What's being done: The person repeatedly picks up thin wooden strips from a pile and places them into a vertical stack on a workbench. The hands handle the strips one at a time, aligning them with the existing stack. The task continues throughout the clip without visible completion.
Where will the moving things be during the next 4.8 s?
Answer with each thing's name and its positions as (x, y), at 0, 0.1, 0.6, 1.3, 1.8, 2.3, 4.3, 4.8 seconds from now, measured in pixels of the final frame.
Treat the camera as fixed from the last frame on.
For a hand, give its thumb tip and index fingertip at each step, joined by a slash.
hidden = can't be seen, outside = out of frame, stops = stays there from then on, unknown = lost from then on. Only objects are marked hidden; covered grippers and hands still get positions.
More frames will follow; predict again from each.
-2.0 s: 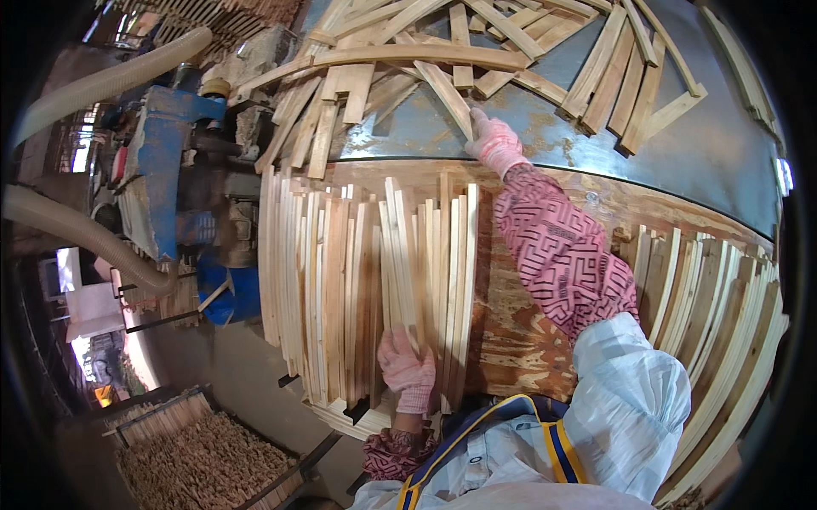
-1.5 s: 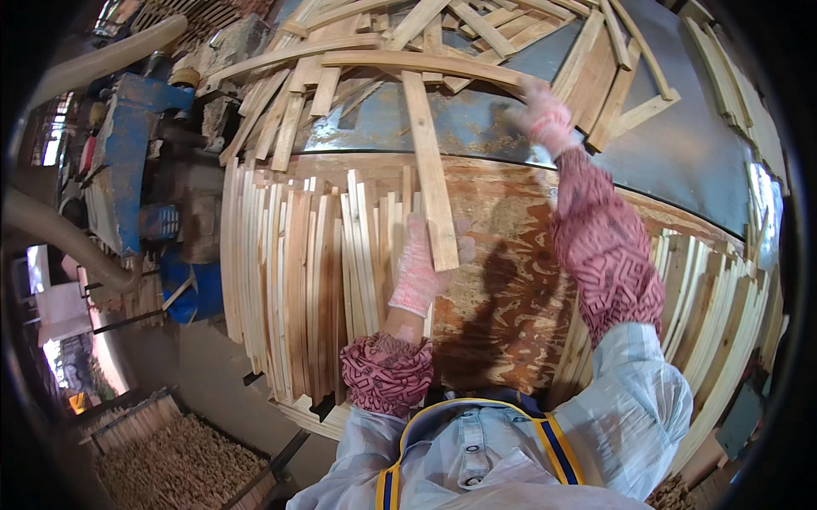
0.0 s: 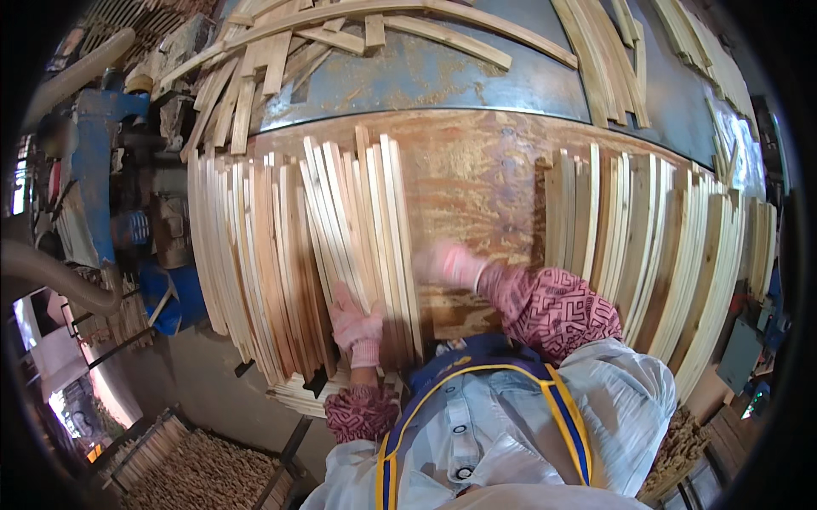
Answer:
pale wooden strip: (449, 40) (449, 40) (416, 76) (363, 199) (352, 224) (356, 214) hidden hidden
curved wooden strip: hidden hidden outside outside (368, 25) (407, 174) (252, 259) hidden
left hand: (380, 309)/(334, 288) (379, 312)/(332, 292) (375, 311)/(331, 289) (405, 302)/(378, 284) (392, 326)/(369, 315) (388, 305)/(370, 295) (287, 278)/(241, 255) (266, 287)/(224, 267)
right hand: (424, 289)/(424, 286) (444, 120)/(452, 111) (450, 117)/(449, 117) (452, 87)/(461, 80) (452, 41)/(451, 20) (488, 189)/(477, 184) (568, 302)/(572, 272) (574, 310)/(578, 273)

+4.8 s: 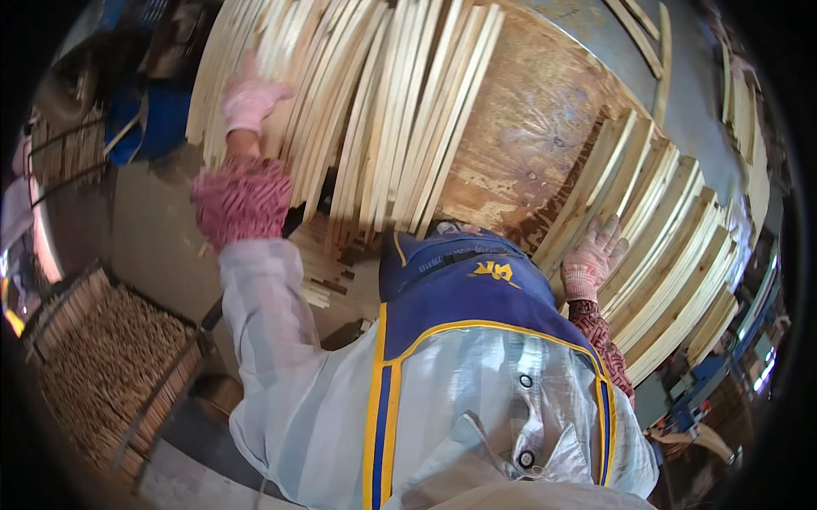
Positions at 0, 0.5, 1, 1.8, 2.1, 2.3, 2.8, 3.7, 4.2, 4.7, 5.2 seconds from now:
small bundle of wooden strips: hidden hidden (455, 110) (525, 111) (530, 119) (541, 115) (529, 97) (553, 115) (625, 218) (630, 214) hidden
tan wooden strip: hidden hidden hidden hidden (541, 131) (551, 134) (430, 43) (277, 3) (314, 34) (293, 46) hidden
left hand: (282, 88)/(243, 54) (401, 120)/(365, 88) (421, 132)/(375, 97) (496, 141)/(489, 126) (499, 134)/(488, 108) (552, 174)/(522, 143) (399, 133)/(390, 114) outside (312, 54)/(302, 16) (296, 65)/(278, 35) (324, 84)/(300, 50)
right hand: (583, 248)/(598, 218) (577, 247)/(590, 217) (477, 162)/(477, 135) (513, 145)/(530, 134) (527, 152)/(532, 139) (551, 154)/(541, 143) (504, 119)/(550, 118) (536, 139)/(574, 128) (600, 248)/(644, 249) (558, 213)/(585, 189) (536, 262)/(531, 251)

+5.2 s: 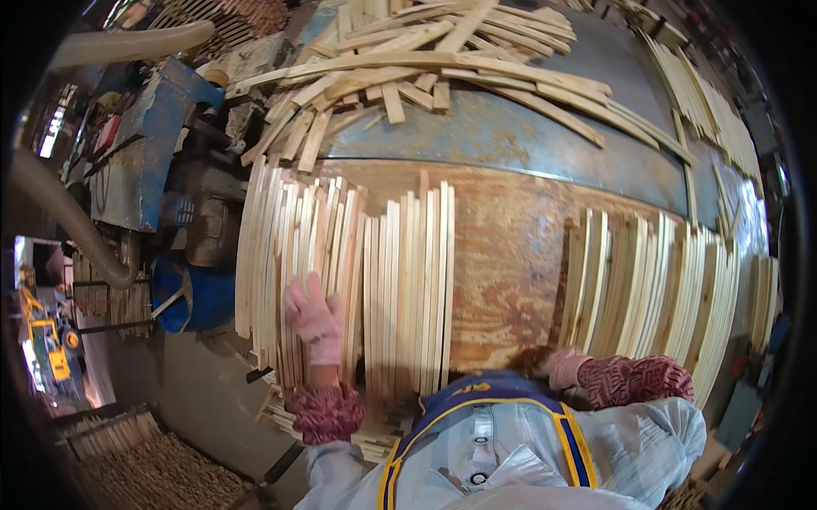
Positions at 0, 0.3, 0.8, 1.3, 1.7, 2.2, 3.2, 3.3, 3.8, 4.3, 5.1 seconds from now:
pair of wooden strips: hidden hidden hidden hidden (476, 152) (482, 146) (448, 236) (441, 243) (384, 274) (389, 277) hidden
curved wooden strip: hidden hidden hidden (497, 144) (497, 144) (497, 144) (497, 144) (463, 130) (481, 173) (455, 259) (467, 269)
flat wooden strip: hidden hidden hidden hidden (527, 158) (527, 158) (527, 158) (527, 158) (527, 158) (527, 158) (498, 210)
flat wooden strip: hidden hidden hidden hidden (503, 219) (496, 235) stops
flat wooden strip: hidden hidden hidden hidden (524, 250) (527, 274) stops
left hand: (333, 297)/(307, 273) (440, 303)/(409, 280) (462, 323)/(448, 302) (457, 313)/(443, 291) (460, 314)/(438, 278) (462, 293)/(436, 260) (467, 241)/(470, 235) (461, 251)/(464, 241) (402, 351)/(372, 327) (470, 255)/(451, 241) (498, 299)/(476, 276)
right hand: (551, 383)/(546, 374) (440, 159)/(448, 147) (330, 105)/(371, 82) (447, 112)/(447, 76) (508, 288)/(536, 254) (551, 171)/(553, 150) (499, 202)/(494, 173) (515, 137)/(509, 104) (514, 172)/(509, 185) (487, 276)/(484, 263) (487, 264)/(499, 239)

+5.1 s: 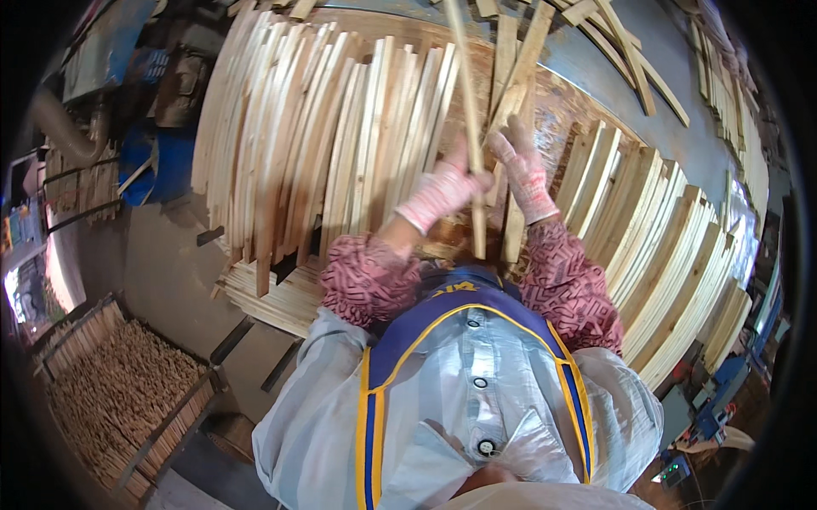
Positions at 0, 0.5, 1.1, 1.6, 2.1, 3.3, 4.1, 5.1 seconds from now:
curved wooden strip: (470, 121) (323, 88) (326, 120) hidden hidden hidden hidden hidden
flat wooden strip: (520, 74) (525, 95) (521, 109) (414, 105) (408, 123) hidden hidden hidden
flat wooden strip: (502, 76) (502, 76) (502, 76) (502, 76) (491, 132) hidden hidden hidden
flat wooden strip: (517, 191) (517, 191) (517, 191) (517, 191) (517, 191) (430, 162) (458, 155) (458, 155)
thick bundle of wooden strips: hidden hidden hidden hidden hidden (399, 125) (409, 115) (633, 275)
left hand: (493, 173)/(473, 145) (305, 154)/(286, 150) (347, 149)/(320, 115) (393, 197)/(374, 172) (460, 195)/(459, 166) (420, 157)/(369, 119) (378, 175)/(376, 163) (370, 172)/(365, 159)
right hand: (490, 135)/(507, 119) (518, 97)/(524, 81) (499, 147)/(496, 133) (468, 146)/(493, 131) (490, 166)/(483, 151) (426, 172)/(421, 171) (376, 138)/(422, 102) (630, 271)/(678, 261)

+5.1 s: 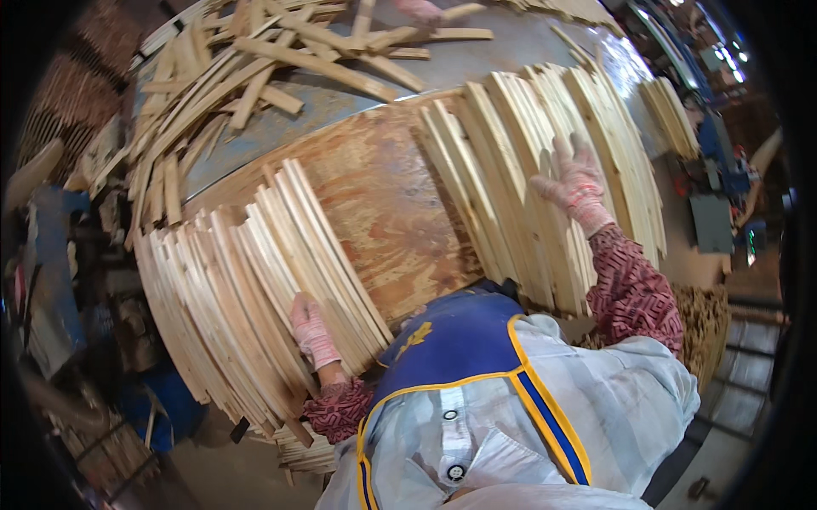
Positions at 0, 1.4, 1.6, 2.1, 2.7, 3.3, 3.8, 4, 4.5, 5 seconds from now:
pale wooden strip: hidden (284, 142) (264, 240) (267, 247) hidden hidden hidden hidden hidden hidden
pale wooden strip: hidden (330, 65) (312, 116) (277, 241) (271, 234) hidden hidden hidden hidden hidden
curved wooden strip: hidden (217, 99) (217, 99) (217, 99) (221, 127) (260, 178) (297, 208) (289, 251) (276, 247) hidden
pale wooden strip: hidden hidden (255, 72) (255, 72) (255, 72) (271, 83) (357, 118) (363, 131) (343, 204) (329, 218)
left hand: (310, 302)/(300, 295) (319, 207)/(317, 200) (320, 328)/(299, 327) (314, 294)/(287, 300) (313, 262)/(275, 259) (259, 191)/(277, 174) (331, 250)/(307, 244) (337, 319)/(308, 309) (302, 268)/(254, 263) (312, 282)/(272, 277)
right hand: (537, 178)/(560, 129) (348, 101)/(343, 98) (336, 162)/(326, 158) (303, 210)/(300, 205) (291, 121)/(294, 123) (266, 111)/(256, 110) (373, 196)/(385, 155) (371, 177)/(373, 161) (380, 271)/(375, 255) (327, 88)/(316, 74)

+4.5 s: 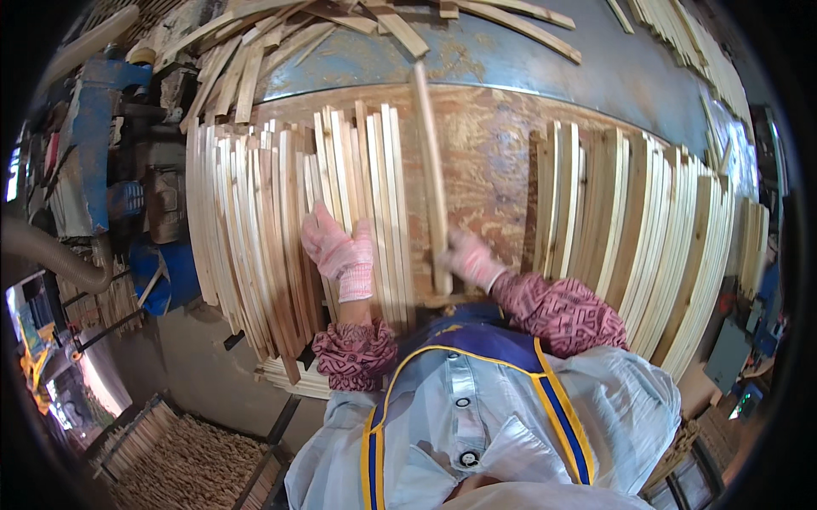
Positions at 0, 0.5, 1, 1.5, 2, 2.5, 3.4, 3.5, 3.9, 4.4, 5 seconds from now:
pale wooden strip: (431, 178) (412, 187) (412, 187) hidden hidden hidden hidden hidden hidden hidden hidden
reddish wooden strip: hidden (355, 41) (357, 29) (340, 107) (442, 157) (411, 168) stops
flat wooden strip: hidden (400, 8) (400, 8) (391, 15) (477, 19) (400, 125) (204, 199) (196, 210) (195, 212) hidden hidden
pale wooden strip: hidden outside outside outside outside outside outside outside (472, 147) (372, 168) (365, 183)
left hand: (362, 223)/(313, 201) (365, 233)/(326, 213) (366, 215)/(327, 194) (371, 129)/(371, 120) (447, 260)/(431, 231) (346, 163)/(310, 137) (222, 261)/(220, 265) (222, 267)/(219, 269) (368, 228)/(352, 209) (388, 266)/(358, 242) (383, 273)/(340, 255)
right hand: (437, 256)/(439, 234) (461, 39)/(455, 19) (460, 47)/(458, 32) (410, 54)/(431, 29) (536, 57)/(539, 25) (495, 104)/(486, 37) (461, 15)/(469, 13) (475, 42)/(460, 41) (478, 232)/(471, 226) (459, 131)/(460, 121) (362, 32)/(372, 18)

